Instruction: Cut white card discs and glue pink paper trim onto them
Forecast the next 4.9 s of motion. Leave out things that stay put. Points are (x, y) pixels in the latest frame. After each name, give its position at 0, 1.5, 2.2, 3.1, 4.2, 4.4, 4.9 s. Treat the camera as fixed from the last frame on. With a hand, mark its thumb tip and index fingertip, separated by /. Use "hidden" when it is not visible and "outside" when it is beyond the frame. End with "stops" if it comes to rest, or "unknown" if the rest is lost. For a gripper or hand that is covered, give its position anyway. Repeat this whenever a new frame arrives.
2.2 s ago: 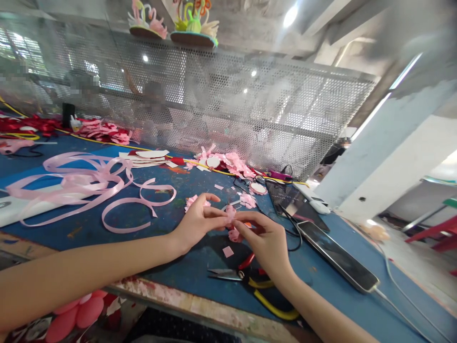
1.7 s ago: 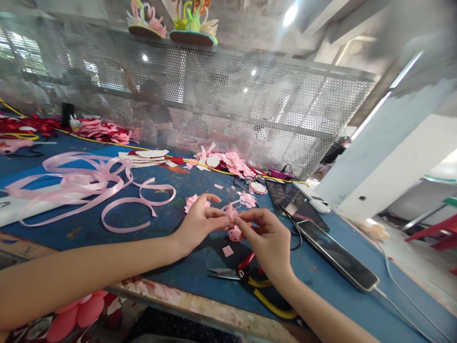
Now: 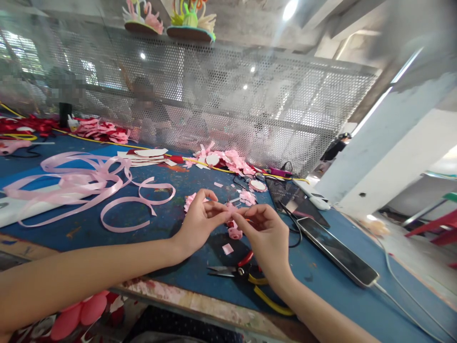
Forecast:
pink ribbon flower on white card disc: (191, 201) (191, 201) (199, 203) (207, 191) (209, 193) (215, 209) (212, 215)
pink hot glue gun: (236, 231) (236, 231) (236, 231) (236, 231) (281, 199) (291, 214) (292, 224)
small pink ribbon piece: (231, 209) (223, 223) (232, 222) (211, 249) (211, 245) stops
left hand: (236, 212)/(215, 202) (195, 175)/(190, 170) (205, 203)/(197, 191) (211, 191)/(209, 185) (215, 198)/(208, 190) (211, 213)/(202, 209) (211, 214)/(202, 216)
right hand: (234, 212)/(248, 218) (227, 222)/(231, 222) (234, 218)/(235, 213) (225, 247)/(208, 251) (272, 205)/(266, 217) (279, 225)/(267, 222) (278, 237)/(273, 235)

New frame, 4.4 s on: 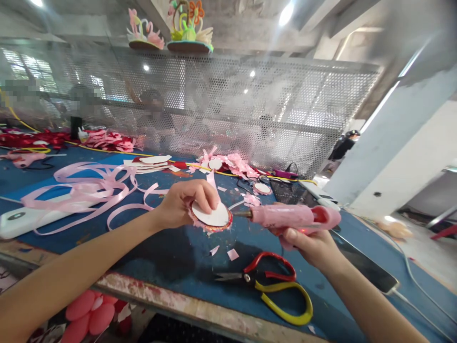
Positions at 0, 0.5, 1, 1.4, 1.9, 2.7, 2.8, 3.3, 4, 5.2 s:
pink ribbon flower on white card disc: (211, 214) (208, 221) (209, 221) (207, 214) (202, 189) (205, 195) (209, 199) (219, 209) (219, 221) (216, 223)
pink hot glue gun: (293, 218) (294, 228) (291, 228) (291, 224) (261, 239) stops
small pink ribbon piece: (214, 251) (214, 251) (214, 251) (214, 251) (214, 251) (231, 214) (238, 205) (248, 200) (250, 212) (237, 231)
left hand: (212, 218)/(204, 215) (212, 219)/(204, 222) (212, 223)/(204, 222) (208, 217)/(200, 212) (208, 179)/(207, 184) (218, 198)/(213, 192) (220, 201)/(215, 194) (229, 216)/(222, 205) (227, 228)/(218, 218) (218, 224)/(214, 224)
right hand: (281, 230)/(271, 227) (281, 242)/(277, 239) (276, 242)/(277, 242) (276, 235)/(279, 236) (271, 245)/(261, 227) (231, 213)/(230, 214) (238, 207)/(237, 206) (250, 202)/(249, 202) (256, 214)/(251, 216) (247, 245)/(239, 244)

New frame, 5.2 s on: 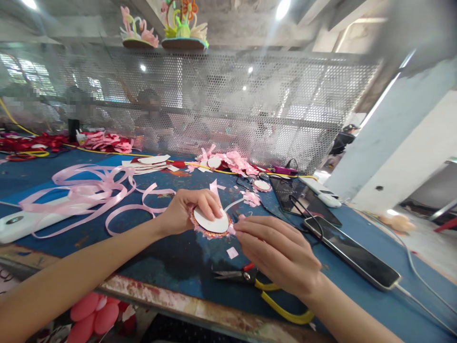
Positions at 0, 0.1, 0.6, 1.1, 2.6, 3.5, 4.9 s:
pink ribbon flower on white card disc: (211, 221) (211, 221) (212, 215) (216, 205) (215, 232) (216, 233) (215, 236)
small pink ribbon piece: (232, 229) (232, 229) (235, 227) (237, 202) (238, 232) (237, 234) (236, 238)
left hand: (215, 223)/(211, 222) (215, 223)/(211, 222) (221, 226)/(216, 212) (221, 201)/(217, 193) (219, 235)/(216, 237) (219, 235)/(216, 237) (219, 238)/(217, 239)
right hand: (245, 243)/(236, 242) (245, 243)/(236, 241) (241, 229)/(238, 218) (246, 200)/(242, 207) (232, 228)/(239, 231) (233, 234)/(242, 233) (229, 238)/(240, 236)

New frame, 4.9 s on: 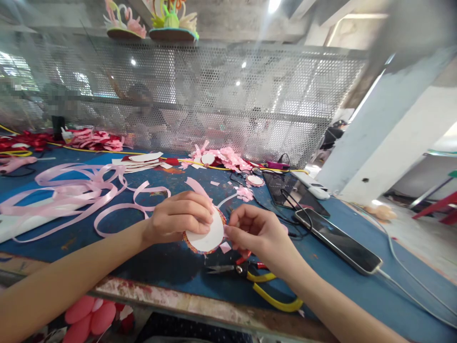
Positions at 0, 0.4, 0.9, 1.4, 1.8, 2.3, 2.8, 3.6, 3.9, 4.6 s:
pink ribbon flower on white card disc: (205, 231) (204, 230) (205, 230) (204, 228) (200, 189) (195, 204) (189, 204) (192, 204) (201, 199) (199, 186)
pink hot glue gun: (248, 232) (248, 232) (248, 232) (248, 232) (251, 231) (247, 222) (265, 179) (264, 179) (276, 173) (260, 214)
small pink ribbon piece: (226, 232) (229, 230) (226, 232) (228, 229) hidden hidden hidden hidden hidden (209, 174)
left hand: (209, 233)/(207, 234) (207, 230)/(205, 232) (208, 231)/(204, 233) (207, 228)/(205, 229) (206, 189)/(202, 185) (198, 193)/(196, 188) (227, 246)/(228, 243) (193, 201)/(188, 195) (201, 198)/(198, 190) (193, 192)/(194, 196)
right hand: (220, 232)/(231, 230) (227, 224)/(232, 227) (221, 230)/(230, 232) (237, 203)/(237, 212) (263, 228)/(254, 218) (269, 222)/(254, 217) (259, 189)/(265, 187) (257, 187)/(263, 186) (262, 182)/(263, 183) (246, 217)/(251, 213)

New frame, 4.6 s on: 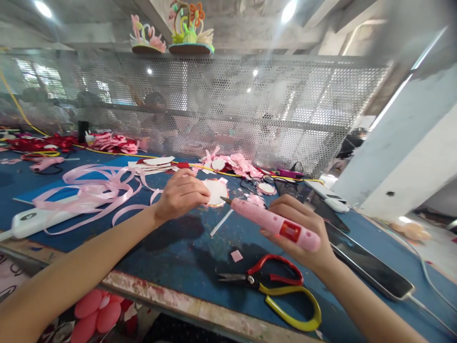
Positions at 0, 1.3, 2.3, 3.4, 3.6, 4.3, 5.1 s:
pink ribbon flower on white card disc: (214, 192) (212, 190) (214, 198) (217, 208) (194, 248) (190, 249) (189, 249)
pink hot glue gun: (276, 225) (265, 225) (244, 225) stops
small pink ribbon piece: (223, 181) (221, 178) hidden hidden (195, 229) (185, 234) (184, 235)
small pink ribbon piece: (236, 255) (236, 255) (237, 257) (244, 223) (234, 235) (209, 258) (207, 257)
left hand: (207, 198)/(208, 202) (206, 197)/(205, 202) (214, 197)/(207, 193) (215, 221)/(212, 224) (193, 258)/(197, 262) (193, 259)/(194, 263) (187, 261)/(191, 270)
right hand: (261, 227)/(266, 223) (263, 223)/(269, 227) (240, 261)/(235, 258) (245, 225)/(251, 222) (231, 236)/(238, 239) (209, 256)/(214, 257) (208, 255)/(211, 255)

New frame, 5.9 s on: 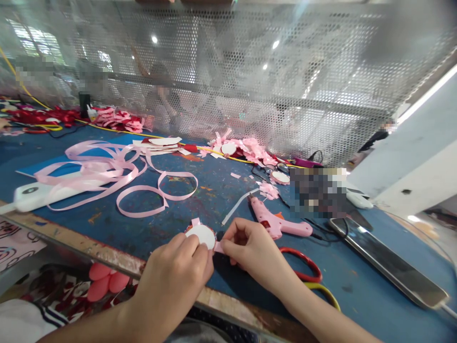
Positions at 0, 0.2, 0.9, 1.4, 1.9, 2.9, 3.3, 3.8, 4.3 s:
pink ribbon flower on white card disc: (201, 238) (201, 238) (201, 229) (252, 158) (259, 183) (257, 189) (256, 190) (255, 192) (259, 189)
small pink ribbon piece: (218, 247) (219, 247) (213, 227) hidden hidden hidden hidden hidden hidden
left hand: (201, 249)/(204, 260) (201, 250)/(203, 260) (191, 244)/(200, 236) (245, 162)/(239, 161) (238, 166)/(237, 166) (241, 173)/(236, 178) (240, 173)/(236, 177) (241, 175)/(236, 178) (231, 157)/(237, 165)
right hand: (223, 245)/(225, 245) (223, 245)/(225, 245) (240, 215)/(243, 222) (253, 183)/(249, 180) (256, 187)/(249, 186) (256, 190)/(246, 189) (253, 191)/(246, 190) (253, 193)/(246, 192) (256, 190)/(250, 190)

